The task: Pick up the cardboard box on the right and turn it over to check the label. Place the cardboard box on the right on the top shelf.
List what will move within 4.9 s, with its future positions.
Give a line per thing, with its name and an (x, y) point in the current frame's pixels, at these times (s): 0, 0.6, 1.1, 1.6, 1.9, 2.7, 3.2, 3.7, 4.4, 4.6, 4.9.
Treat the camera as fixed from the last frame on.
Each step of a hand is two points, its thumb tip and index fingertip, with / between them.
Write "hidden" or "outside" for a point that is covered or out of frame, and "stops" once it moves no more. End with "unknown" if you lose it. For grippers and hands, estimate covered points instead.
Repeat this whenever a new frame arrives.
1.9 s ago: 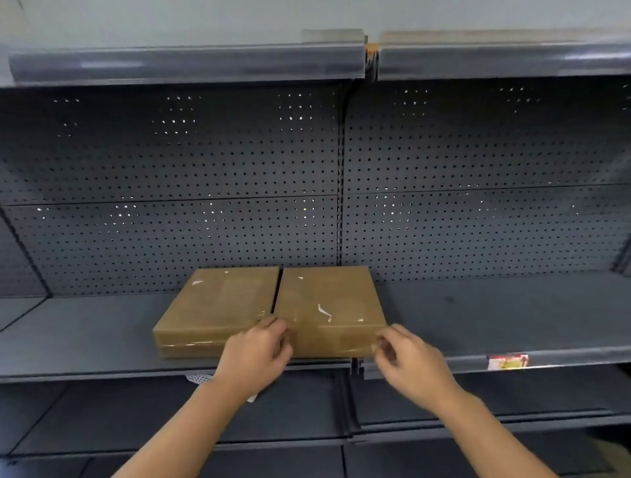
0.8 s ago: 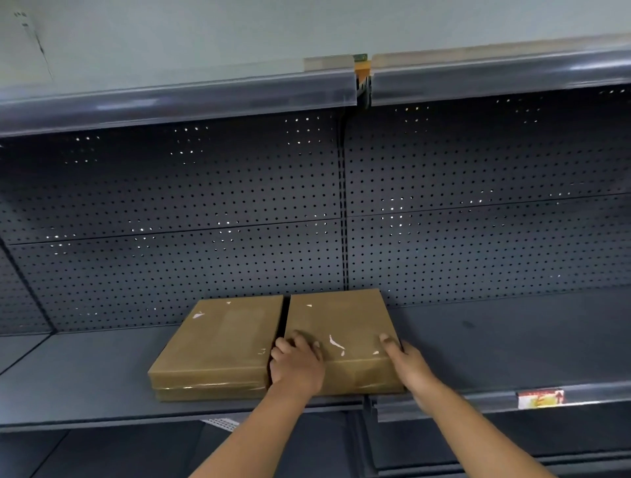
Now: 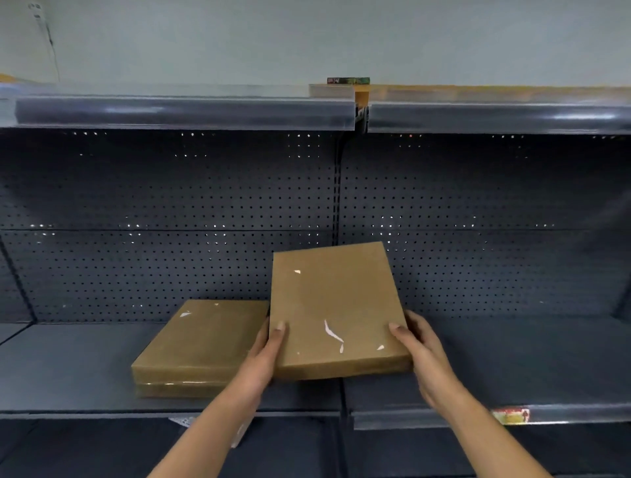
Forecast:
cardboard box labeled 汶上: (337, 311) (339, 304) (339, 334) (336, 327) (342, 314) (317, 311) (332, 327) (346, 330) (352, 341) (352, 355) (384, 385)
left hand: (283, 318)/(273, 316) (259, 347)/(258, 307) (264, 310)/(286, 323) (276, 316)/(256, 296) (221, 338)/(247, 332) (271, 322)/(231, 311) (278, 329)/(263, 304) (284, 332)/(282, 313) (282, 330)/(290, 331) (277, 344)/(288, 334) (298, 357)/(314, 342)
right hand: (389, 325)/(395, 310) (453, 254)/(392, 289) (404, 319)/(399, 281) (405, 313)/(395, 317) (417, 313)/(413, 313) (412, 303)/(434, 286) (389, 339)/(404, 304) (420, 322)/(406, 306) (424, 321)/(405, 320) (435, 330)/(414, 323) (499, 372)/(460, 359)

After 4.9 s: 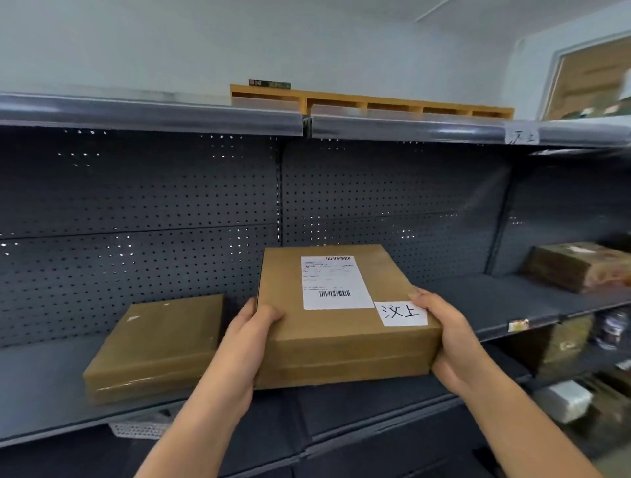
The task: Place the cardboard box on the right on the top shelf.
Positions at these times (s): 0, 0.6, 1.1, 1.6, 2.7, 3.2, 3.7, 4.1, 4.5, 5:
cardboard box labeled 汶上: (343, 315) (445, 272) (528, 187) (496, 125) (435, 110) (416, 123) (421, 121) (429, 107) stops
left hand: (279, 307)/(288, 298) (423, 264)/(412, 244) (581, 150)/(510, 143) outside/(606, 57) (494, 48)/(479, 72) (465, 75)/(462, 93) (468, 59)/(448, 79) (497, 90)/(493, 84) (481, 145)/(478, 127) (390, 209)/(385, 188)
right hand: (413, 295)/(389, 292) (575, 221)/(538, 219) outside outside (564, 62)/(568, 70) (519, 82)/(511, 96) (545, 71)/(550, 85) (554, 92)/(548, 94) (542, 134)/(532, 115) (480, 199)/(473, 180)

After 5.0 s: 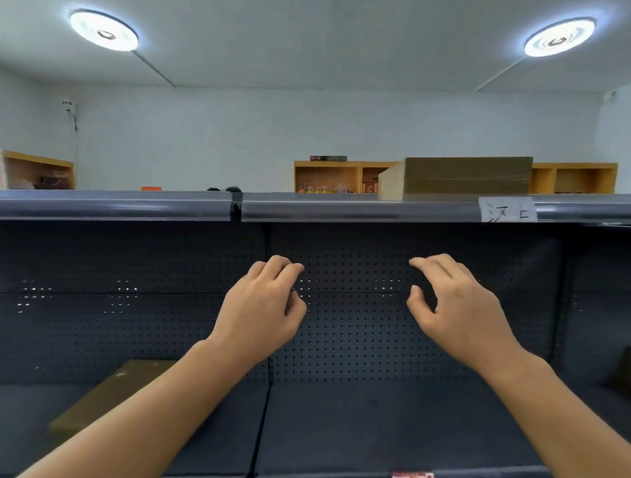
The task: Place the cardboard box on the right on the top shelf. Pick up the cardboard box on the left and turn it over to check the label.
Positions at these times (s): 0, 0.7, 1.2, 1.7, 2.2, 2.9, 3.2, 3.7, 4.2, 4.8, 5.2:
cardboard box labeled 济宁: (116, 396) (116, 396) (116, 396) (46, 383) (40, 373) (46, 379) (39, 400) (46, 409) (66, 413) (78, 396) (82, 376)
left hand: (294, 297)/(298, 273) (117, 366)/(128, 348) (57, 415)/(60, 399) (79, 398)/(78, 402) (76, 390)/(84, 397) (106, 387)/(101, 375) (99, 384)/(106, 377) (137, 452)/(131, 374) (121, 426)/(123, 373) (104, 397)/(126, 386) (87, 407)/(82, 368)
right hand: (416, 291)/(413, 266) (263, 359)/(269, 339) (185, 406)/(200, 388) (169, 402)/(181, 405) (164, 385)/(177, 388) (201, 392)/(211, 375) (204, 393)/(235, 371) (206, 385)/(174, 400) (242, 388)/(204, 386) (257, 376)/(246, 376) (250, 380)/(256, 370)

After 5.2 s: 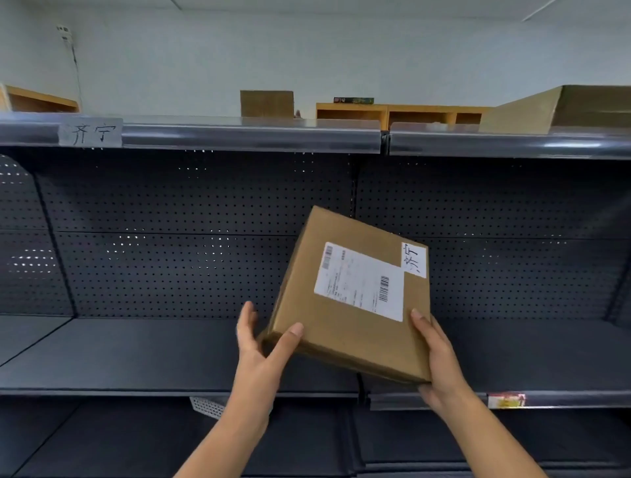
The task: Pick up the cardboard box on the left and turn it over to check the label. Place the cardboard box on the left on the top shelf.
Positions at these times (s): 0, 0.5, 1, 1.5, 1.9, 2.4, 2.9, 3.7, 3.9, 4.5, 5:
cardboard box labeled 济宁: (355, 296) (339, 279) (328, 281) (341, 290) (345, 296) (346, 303) (350, 301) (348, 299) (351, 301) (229, 299) (17, 279)
left hand: (298, 328)/(253, 297) (315, 307)/(269, 289) (278, 275)/(279, 268) (284, 317)/(260, 270) (280, 334)/(256, 279) (280, 343)/(258, 290) (286, 326)/(269, 283) (282, 286)/(286, 295) (276, 282)/(273, 286) (99, 286)/(112, 263) outside
right hand: (411, 311)/(402, 303) (345, 331)/(377, 318) (385, 291)/(387, 270) (412, 306)/(411, 282) (425, 313)/(421, 284) (426, 321)/(422, 291) (422, 307)/(413, 288) (427, 276)/(395, 281) (433, 285)/(403, 281) (322, 255)/(289, 267) (89, 216)/(133, 237)

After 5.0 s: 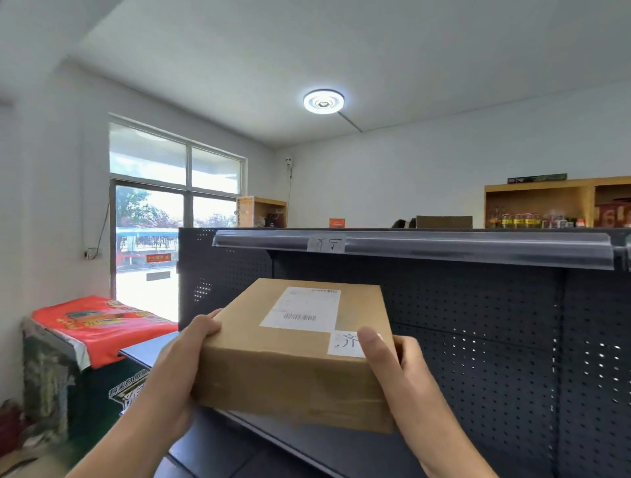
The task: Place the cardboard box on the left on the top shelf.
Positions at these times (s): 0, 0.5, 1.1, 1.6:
cardboard box labeled 济宁: (301, 350) (248, 256) (317, 196) (347, 211)
left hand: (213, 321)/(210, 317) (194, 229)/(201, 237) (278, 175)/(281, 188) (306, 190)/(309, 204)
right hand: (371, 328)/(370, 335) (283, 227)/(316, 236) (358, 163)/(357, 186) (383, 177)/(391, 193)

